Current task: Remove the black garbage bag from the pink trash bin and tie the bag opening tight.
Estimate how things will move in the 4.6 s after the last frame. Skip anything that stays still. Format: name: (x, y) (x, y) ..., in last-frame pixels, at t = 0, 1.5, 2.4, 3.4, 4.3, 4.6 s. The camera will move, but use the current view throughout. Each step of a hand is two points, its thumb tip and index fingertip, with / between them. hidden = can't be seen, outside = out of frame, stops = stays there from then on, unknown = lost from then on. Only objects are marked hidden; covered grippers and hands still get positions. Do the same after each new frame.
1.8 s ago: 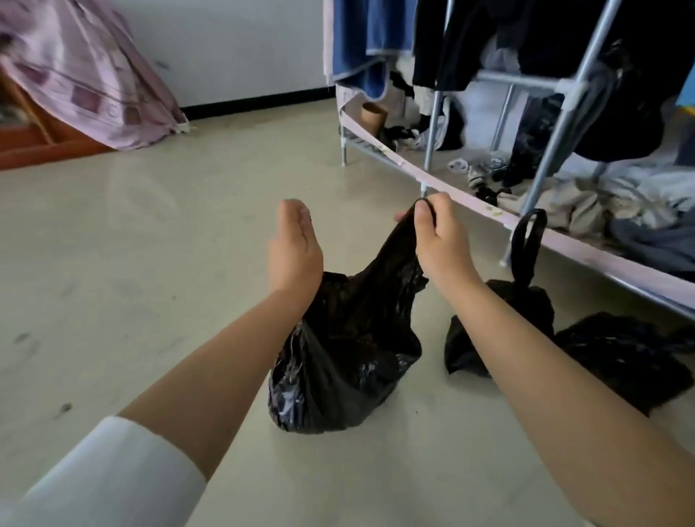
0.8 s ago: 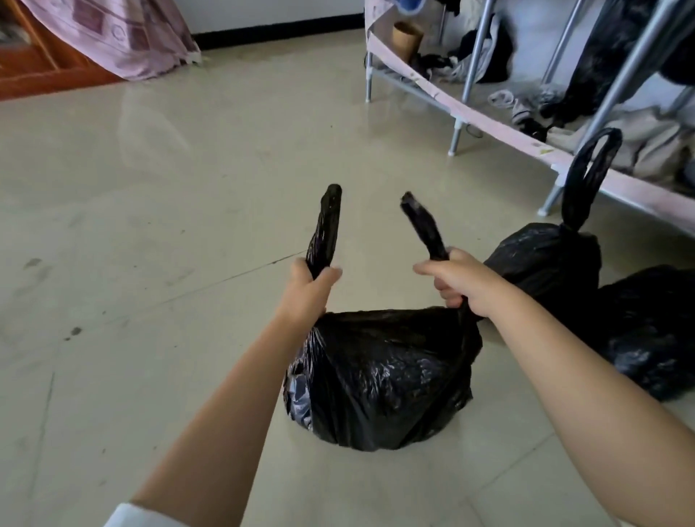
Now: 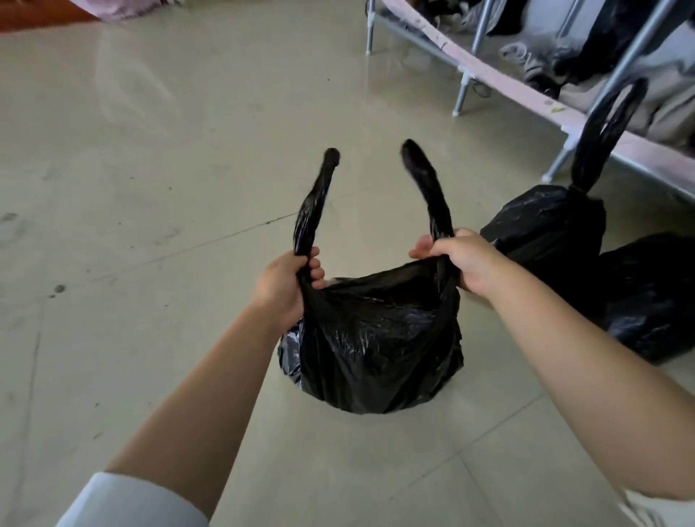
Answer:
black garbage bag: (372, 342) (384, 337) (385, 350) (381, 351) (384, 350) (391, 339)
left hand: (307, 260)/(317, 253) (297, 254)/(306, 254) (344, 254)/(346, 266) (361, 289)/(351, 290) (351, 254)/(368, 263) (289, 228)/(302, 270)
right hand: (426, 251)/(421, 248) (413, 219)/(410, 248) (440, 240)/(426, 257) (403, 273)/(391, 264) (424, 224)/(417, 238) (467, 185)/(468, 208)

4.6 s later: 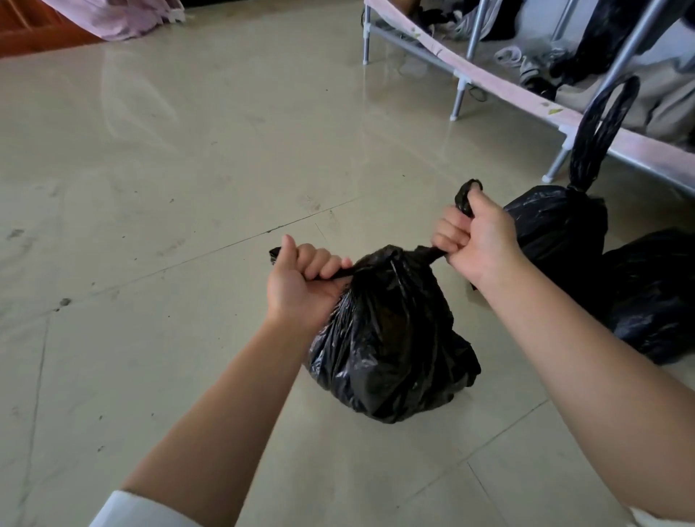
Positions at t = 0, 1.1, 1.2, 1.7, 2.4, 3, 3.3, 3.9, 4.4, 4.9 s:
black garbage bag: (391, 342) (374, 371) (372, 370) (371, 387) (364, 391) (373, 411) (379, 395) (371, 366) (384, 363) (404, 387)
left hand: (286, 233)/(299, 275) (331, 361)/(308, 340) (324, 306)/(306, 316) (364, 292)/(357, 305) (367, 314)/(358, 329) (362, 313)/(345, 349) (354, 311)/(363, 326) (349, 298)/(363, 302) (367, 343)/(366, 325) (350, 332)/(347, 319)
right hand: (463, 186)/(465, 208) (418, 308)/(432, 309) (420, 275)/(439, 296) (463, 263)/(454, 285) (440, 292)/(422, 257) (424, 281)/(407, 292) (384, 305)/(435, 307) (378, 359)/(408, 390) (418, 320)/(399, 290) (386, 331)/(393, 336)

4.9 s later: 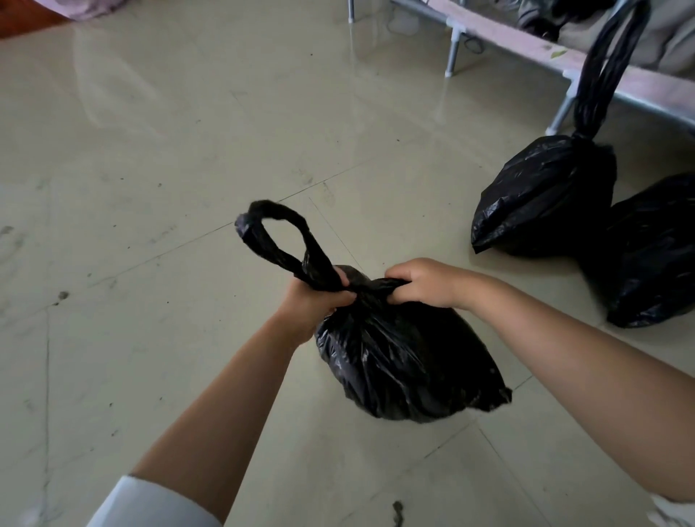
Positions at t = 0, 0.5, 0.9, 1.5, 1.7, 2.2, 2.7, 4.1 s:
black garbage bag: (407, 353) (397, 362) (396, 360) (386, 374) (379, 384) (379, 387) (386, 391) (572, 282)
left hand: (349, 302)/(344, 289) (347, 287)/(355, 281) (353, 287)/(357, 285) (344, 295)/(338, 297) (353, 310)/(345, 306) (308, 302)/(318, 326) (320, 310)/(316, 321) (654, 123)/(646, 124)
right hand: (386, 298)/(393, 302) (387, 303)/(390, 310) (389, 304)/(390, 308) (385, 293)/(371, 280) (391, 320)/(356, 321) (388, 319)/(391, 322) (413, 331)/(410, 334) outside

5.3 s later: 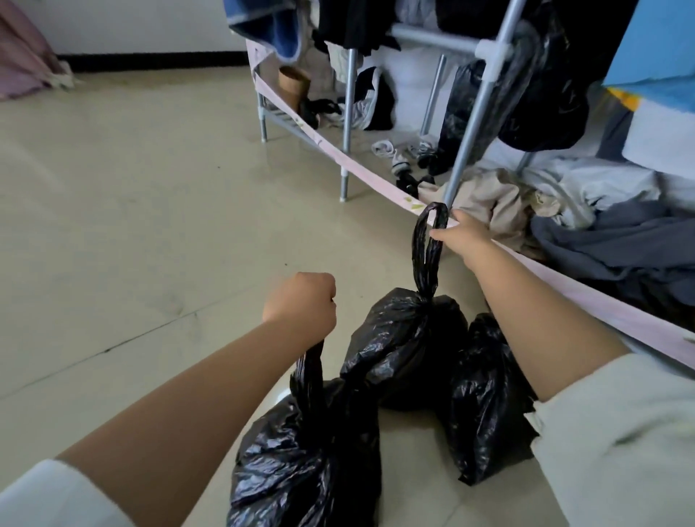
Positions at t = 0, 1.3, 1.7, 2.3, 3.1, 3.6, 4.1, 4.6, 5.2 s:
black garbage bag: (307, 462) hidden outside outside outside outside outside outside (305, 19)
knotted black garbage bag: (404, 348) outside outside outside outside outside outside (304, 32) (309, 60)
knotted black garbage bag: (489, 400) (147, 134) (113, 3) outside outside outside (300, 11) (318, 42) (326, 69)
left hand: (322, 293)/(326, 289) outside outside outside outside outside outside outside (305, 17)/(305, 21)
right hand: (427, 230)/(439, 218) outside outside outside outside outside outside outside (318, 22)/(318, 25)

